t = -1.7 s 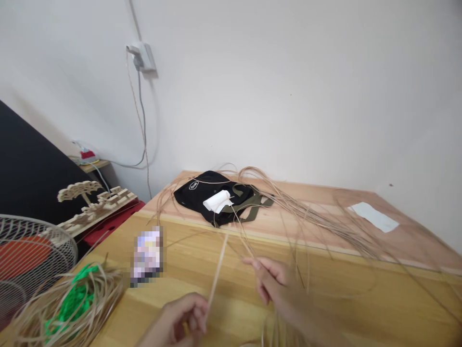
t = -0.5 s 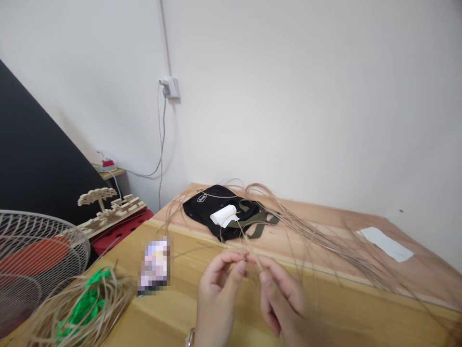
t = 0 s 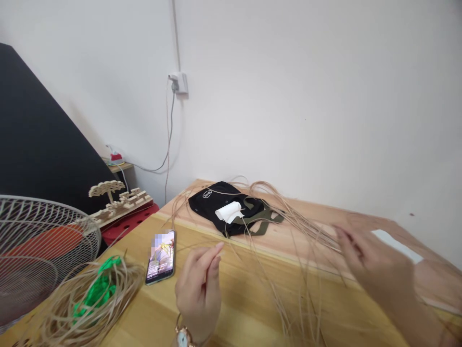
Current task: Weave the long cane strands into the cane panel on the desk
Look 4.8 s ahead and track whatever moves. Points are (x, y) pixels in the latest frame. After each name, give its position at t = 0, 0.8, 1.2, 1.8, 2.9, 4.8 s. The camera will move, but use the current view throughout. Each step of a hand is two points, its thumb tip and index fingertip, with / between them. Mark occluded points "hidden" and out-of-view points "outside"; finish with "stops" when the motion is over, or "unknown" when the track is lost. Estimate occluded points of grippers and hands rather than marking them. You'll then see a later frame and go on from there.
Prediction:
long tan cane strand: (278, 236) (263, 264) (259, 260) (256, 257) (207, 239) (196, 282)
left hand: (216, 259)/(222, 245) (259, 252)/(261, 248) (256, 250)/(259, 246) (253, 248)/(259, 241) (189, 192)/(190, 193) (141, 204)/(146, 203)
right hand: (339, 232)/(335, 230) (267, 261)/(265, 271) (261, 266)/(255, 268) (256, 265)/(247, 259) (215, 258)/(213, 267) (247, 344)/outside

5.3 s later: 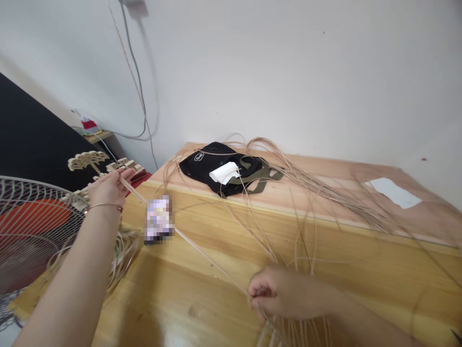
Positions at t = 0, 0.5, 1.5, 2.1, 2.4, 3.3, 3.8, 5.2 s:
long tan cane strand: (193, 246) (195, 246) (205, 236) (225, 244) (228, 246) (229, 240) (221, 252) (221, 265)
woven cane panel: (287, 334) (287, 334) (287, 334) (284, 332) (285, 332) (287, 329) (293, 325) (291, 333)
right hand: (262, 306)/(259, 322) (272, 310)/(261, 319) (272, 300)/(272, 310) (272, 299)/(274, 309) (272, 299)/(273, 307) (268, 285)/(269, 295) (273, 281)/(274, 293) (286, 259)/(286, 253)

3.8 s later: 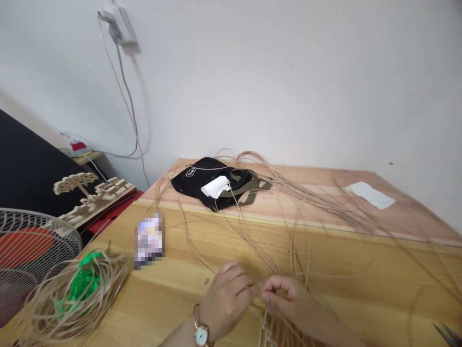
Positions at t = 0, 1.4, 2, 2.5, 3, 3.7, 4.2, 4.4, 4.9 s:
long tan cane strand: (208, 266) (205, 277) stops
folded tan cane strand: hidden (275, 272) (268, 274) (266, 267) (266, 264) (270, 272) stops
left hand: (257, 292)/(260, 292) (276, 278)/(284, 282) (273, 278)/(279, 296) (267, 264)/(271, 277) (266, 260)/(265, 258) (270, 263)/(263, 263) (270, 263)/(263, 266) (268, 265)/(261, 267) (266, 267)/(264, 272)
right hand: (264, 293)/(266, 305) (274, 268)/(274, 262) (269, 268)/(266, 276) (267, 270)/(267, 269) (274, 275)/(265, 265) (273, 274)/(266, 276) (270, 271)/(269, 284) (267, 272)/(265, 282) (266, 277)/(261, 279)

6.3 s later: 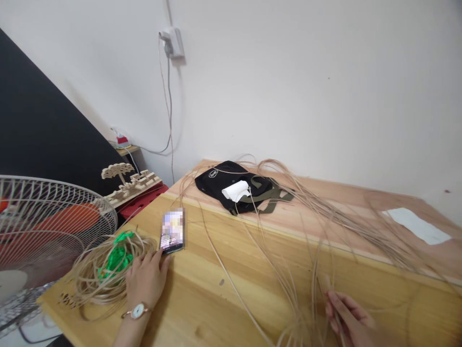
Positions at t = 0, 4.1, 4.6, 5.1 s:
long tan cane strand: (228, 276) (222, 287) (234, 262) (240, 272)
woven cane panel: (300, 339) outside (307, 319) (309, 338)
folded tan cane strand: (334, 307) hidden hidden outside
left hand: (167, 257)/(163, 251) outside/(299, 310) (316, 301)/(297, 268) unknown

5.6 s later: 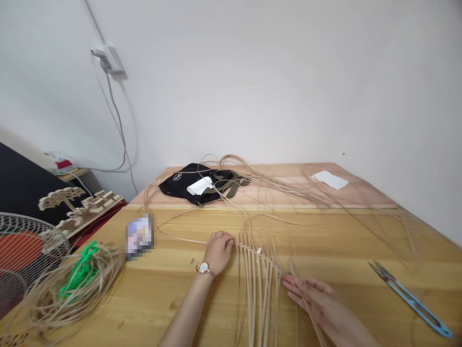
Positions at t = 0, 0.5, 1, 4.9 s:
woven cane panel: (260, 268) (259, 268) (259, 269) (252, 259)
folded tan cane strand: (305, 300) (293, 284) (286, 277) (268, 236)
left hand: (230, 241)/(235, 241) (233, 242)/(237, 245) (233, 245)/(238, 245) (238, 251)/(242, 242)
right hand: (299, 278)/(293, 281) (289, 267)/(286, 267) (282, 264)/(277, 262) (265, 236)/(266, 237)

